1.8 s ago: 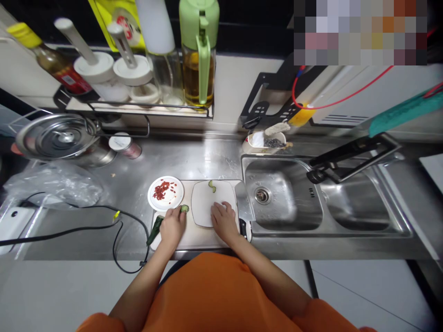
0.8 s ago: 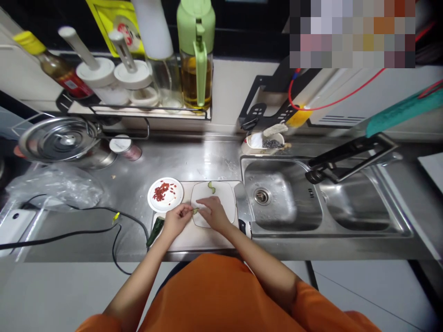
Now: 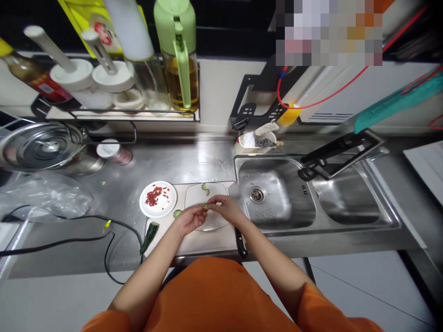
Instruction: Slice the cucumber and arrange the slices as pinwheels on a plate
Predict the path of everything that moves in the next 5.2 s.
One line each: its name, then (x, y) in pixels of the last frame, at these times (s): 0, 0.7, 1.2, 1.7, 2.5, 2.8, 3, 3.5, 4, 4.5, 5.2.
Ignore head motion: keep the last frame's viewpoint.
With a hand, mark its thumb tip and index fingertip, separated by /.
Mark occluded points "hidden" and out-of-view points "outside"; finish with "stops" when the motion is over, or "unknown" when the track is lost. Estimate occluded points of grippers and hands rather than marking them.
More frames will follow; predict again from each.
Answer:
thin cucumber slice: (206, 207) (207, 200) (206, 190) stops
left hand: (204, 207)/(207, 204) (206, 202)/(208, 198) (201, 191)/(200, 189) (201, 190)/(201, 189) (201, 190)/(203, 190) (201, 190)/(203, 189) (201, 190)/(202, 189) (201, 190)/(202, 189) (201, 191)/(203, 190) (199, 190)/(202, 190) (176, 217)/(176, 212)
right hand: (207, 205)/(207, 205) (210, 199)/(208, 200) (210, 187)/(208, 188) (210, 185)/(208, 187) (209, 185)/(209, 187) (208, 185)/(209, 186) (208, 185)/(209, 186) (208, 185)/(209, 186) (210, 188)/(210, 189) (212, 190)/(210, 189) (214, 219)/(212, 220)

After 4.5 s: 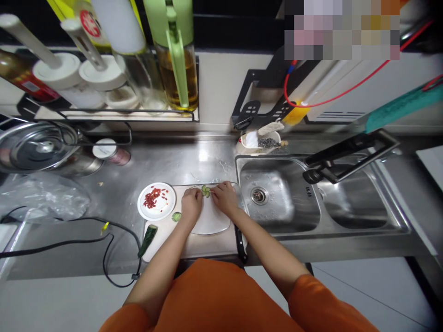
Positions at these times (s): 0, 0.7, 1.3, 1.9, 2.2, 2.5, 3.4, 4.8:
thin cucumber slice: hidden (178, 216) (178, 217) (183, 218) (189, 219) (200, 222) (222, 209) (223, 205)
left hand: (199, 193)/(202, 192) (175, 220)/(175, 214) (176, 220)/(176, 218) (177, 223)/(179, 221) (185, 223)/(186, 219) (200, 214)/(205, 222) (219, 211)/(219, 212) (219, 210)/(221, 207)
right hand: (212, 192)/(210, 191) (214, 222)/(212, 223) (209, 225)/(208, 225) (188, 220)/(182, 215) (192, 217)/(191, 218) (204, 223)/(201, 223) (228, 208)/(226, 208) (230, 215)/(226, 203)

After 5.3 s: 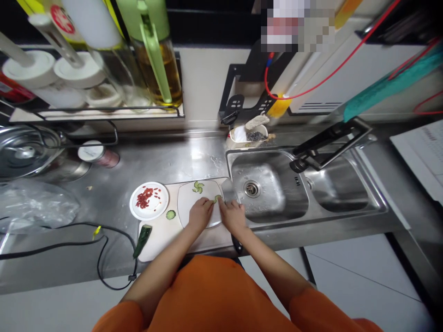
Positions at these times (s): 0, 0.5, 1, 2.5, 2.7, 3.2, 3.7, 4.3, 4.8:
thin cucumber slice: hidden hidden (170, 214) (213, 211) (214, 203) (217, 200) stops
left hand: (213, 204)/(214, 202) (179, 212)/(180, 207) (168, 218)/(167, 214) (212, 209)/(211, 206) (212, 202)/(211, 198) (212, 196)/(214, 194) stops
right hand: (223, 208)/(219, 196) (219, 211)/(216, 201) (206, 221)/(204, 216) (218, 211)/(215, 209) (221, 206)/(220, 203) (221, 202)/(220, 202) (220, 201)/(219, 202) (220, 202)/(219, 202) (219, 204)/(219, 207)

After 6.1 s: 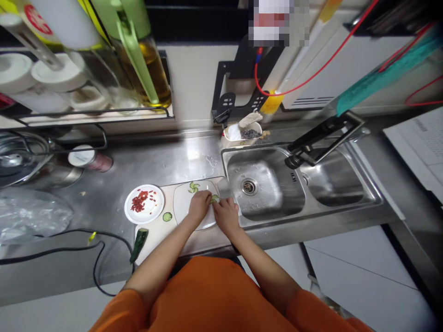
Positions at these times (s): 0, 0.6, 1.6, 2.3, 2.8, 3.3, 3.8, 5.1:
thin cucumber slice: hidden hidden (163, 220) (185, 226) (192, 226) (196, 224) (194, 226) (194, 228)
left hand: (210, 196)/(212, 197) (185, 203)/(187, 201) (167, 220)/(166, 218) (190, 218)/(189, 219) (196, 217)/(195, 213) stops
right hand: (215, 206)/(214, 207) (213, 219)/(213, 221) (205, 224)/(207, 227) (194, 217)/(194, 220) (200, 220)/(199, 222) (204, 219)/(202, 216) (203, 217)/(201, 219) (201, 236)/(197, 230)

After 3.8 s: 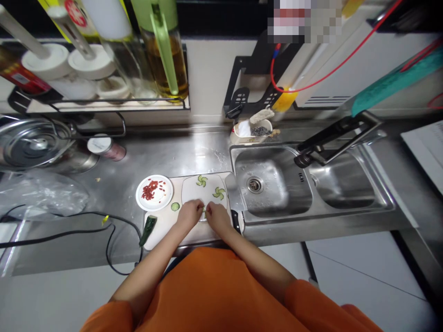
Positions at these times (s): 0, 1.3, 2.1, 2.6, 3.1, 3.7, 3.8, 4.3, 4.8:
thin cucumber slice: hidden hidden (175, 206) (175, 206) (175, 206) (176, 207) (180, 207) (197, 206) (203, 208)
left hand: (200, 208)/(204, 209) (200, 209)/(204, 207) (173, 210)/(173, 207) (173, 211)/(171, 207) (172, 211)/(171, 206) (175, 210)/(174, 208) (178, 210)/(177, 208) (194, 202)/(197, 205) (199, 207)/(197, 202)
right hand: (209, 209)/(208, 211) (207, 227)/(204, 221) (208, 225)/(205, 220) (208, 224)/(205, 220) (207, 223)/(205, 220) (202, 215)/(200, 213) (199, 211)/(195, 208) (201, 204)/(199, 205) (207, 203)/(203, 205)

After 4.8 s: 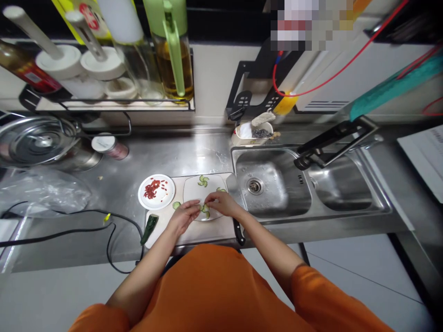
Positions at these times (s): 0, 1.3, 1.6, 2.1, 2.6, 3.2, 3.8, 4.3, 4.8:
thin cucumber slice: hidden hidden hidden hidden hidden (177, 205) (178, 206) (190, 207) (193, 207)
left hand: (200, 206)/(199, 201) (200, 213)/(204, 214) (201, 213)/(204, 215) (201, 213)/(204, 215) (200, 213)/(203, 215) (175, 210)/(174, 208) (175, 209)/(175, 207) (189, 208)/(188, 208) (190, 206)/(194, 205)
right hand: (208, 203)/(205, 204) (207, 205)/(207, 208) (207, 205)/(207, 208) (207, 206)/(207, 208) (208, 206)/(208, 207) (216, 216)/(216, 218) (212, 217)/(211, 218) (193, 204)/(192, 205) (195, 205)/(194, 205)

